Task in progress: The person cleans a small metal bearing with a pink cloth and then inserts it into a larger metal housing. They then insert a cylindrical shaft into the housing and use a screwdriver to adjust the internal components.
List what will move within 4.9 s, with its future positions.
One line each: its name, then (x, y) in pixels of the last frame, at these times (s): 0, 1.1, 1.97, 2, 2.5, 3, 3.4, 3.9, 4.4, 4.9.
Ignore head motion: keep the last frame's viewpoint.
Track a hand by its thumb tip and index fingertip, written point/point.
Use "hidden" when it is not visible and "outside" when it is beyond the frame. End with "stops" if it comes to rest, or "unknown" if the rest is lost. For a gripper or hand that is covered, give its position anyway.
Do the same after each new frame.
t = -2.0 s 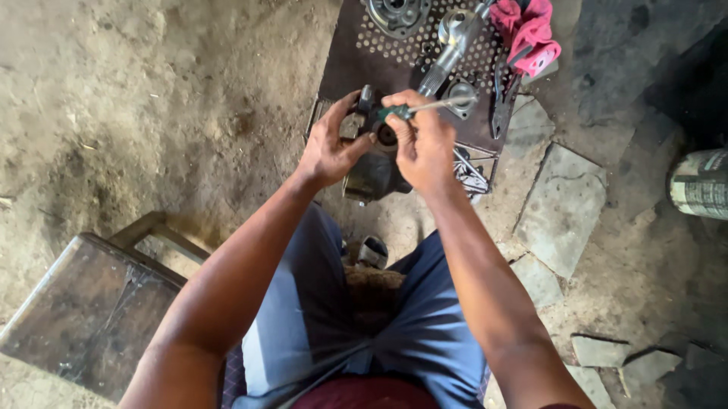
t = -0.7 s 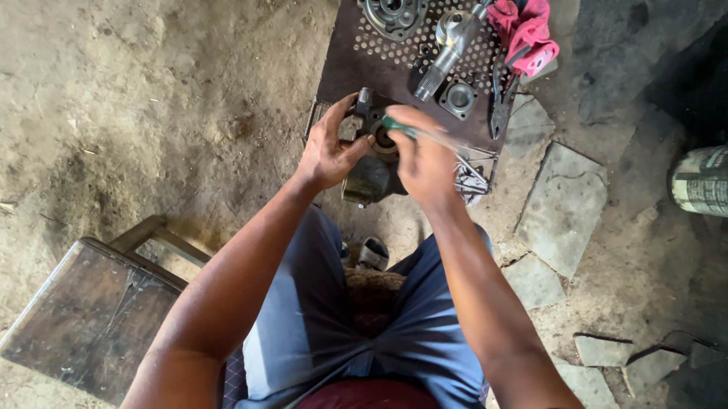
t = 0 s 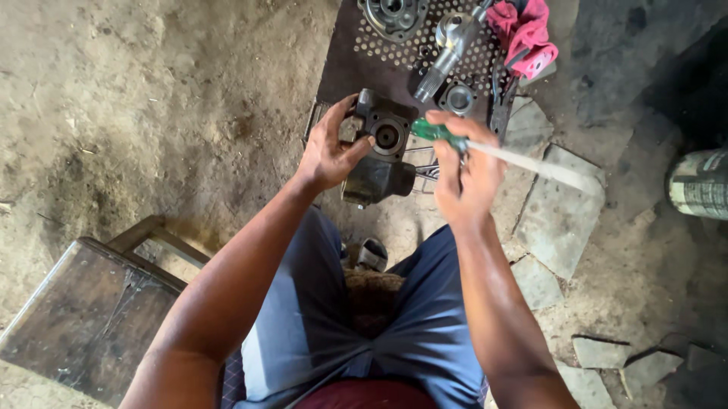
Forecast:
green-handled screwdriver: (487, 149) (443, 156) (433, 109) (440, 106) (447, 156) (559, 215) (608, 242) (660, 254) (592, 193) (530, 150)
left hand: (370, 140)/(357, 95) (371, 140)/(358, 95) (371, 140)/(358, 94) (372, 140)/(358, 95) (373, 137)/(360, 91) (384, 128)/(362, 95) (401, 131)/(355, 91) (386, 132)/(365, 94) (400, 145)/(357, 89) (381, 136)/(361, 83)
right hand: (440, 142)/(449, 127) (419, 144)/(425, 132) (403, 124)/(411, 114) (406, 123)/(414, 113) (409, 147)/(412, 132) (468, 184)/(478, 173) (464, 195)/(475, 183) (466, 187)/(478, 174) (468, 180)/(481, 171) (468, 144)/(483, 135)

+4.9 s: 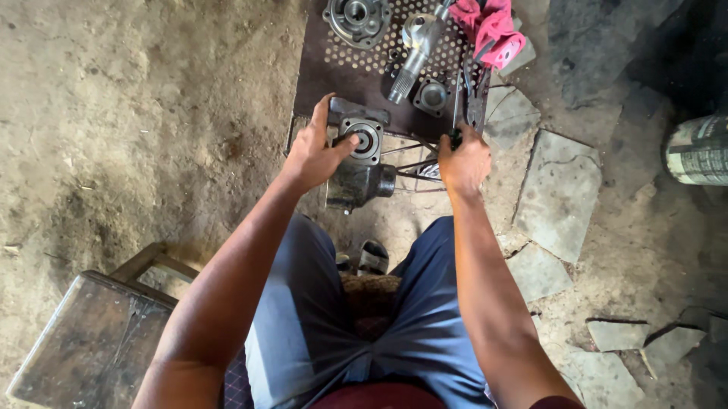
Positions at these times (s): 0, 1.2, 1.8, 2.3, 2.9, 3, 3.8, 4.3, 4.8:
green-handled screwdriver: (455, 123) (446, 109) stops
square metal cover plate: (431, 97) (430, 97) (471, 125) (390, 185) (358, 135) stops
left hand: (355, 139)/(329, 91) (356, 144)/(323, 87) (355, 150)/(315, 93) (392, 211)/(373, 146) (358, 172)/(355, 112) (355, 172)/(352, 106) (354, 170)/(347, 108) (351, 172)/(344, 110) (350, 175)/(341, 101)
right hand: (445, 137)/(458, 126) (421, 121)/(437, 78) (451, 120)/(464, 97) (414, 169)/(396, 168) (398, 172)/(395, 160) (392, 175)/(389, 163) (379, 181)/(382, 159) (376, 184)/(380, 160) (433, 129)/(435, 124)

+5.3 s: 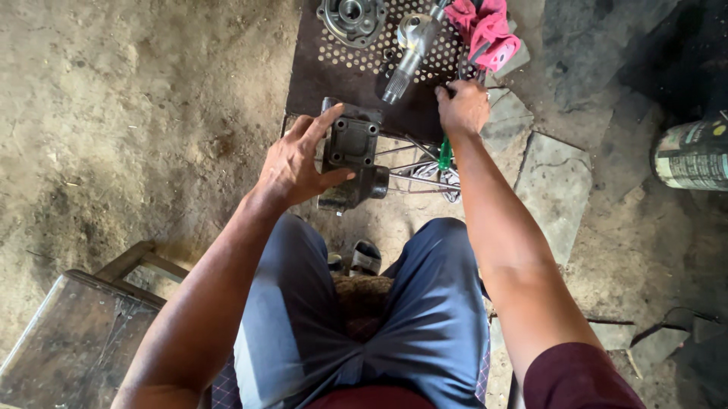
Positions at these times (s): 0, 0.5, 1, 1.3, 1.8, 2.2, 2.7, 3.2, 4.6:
small metal bolt: hidden (447, 84) (395, 129) (374, 128) (368, 131) (369, 130) (376, 131) stops
right hand: (438, 91)/(450, 85) (453, 83)/(457, 81) (405, 134)/(406, 117) (380, 135)/(378, 121) (373, 137)/(374, 124) (372, 136)/(374, 119) (372, 139)/(380, 122) stops

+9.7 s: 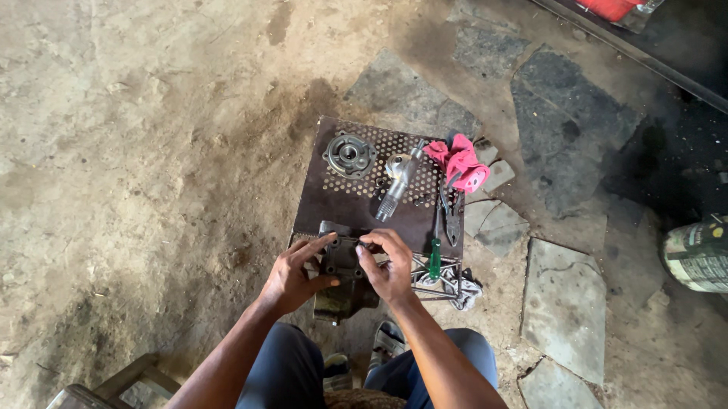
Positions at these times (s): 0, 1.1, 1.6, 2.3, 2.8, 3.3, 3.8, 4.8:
small metal bolt: hidden hidden hidden (418, 198) (346, 259) (341, 264) stops
left hand: (338, 284)/(333, 234) (336, 282)/(334, 232) (336, 281)/(332, 230) (337, 279)/(335, 228) (342, 280)/(339, 229) (337, 278)/(340, 230) (336, 277)/(337, 243) (339, 275)/(343, 263)
right hand: (361, 248)/(362, 236) (361, 245)/(366, 236) (427, 214)/(430, 205) (420, 200)/(425, 196) (350, 265)/(353, 254) (344, 273)/(345, 261) (353, 276)/(359, 245) (356, 279)/(375, 233)

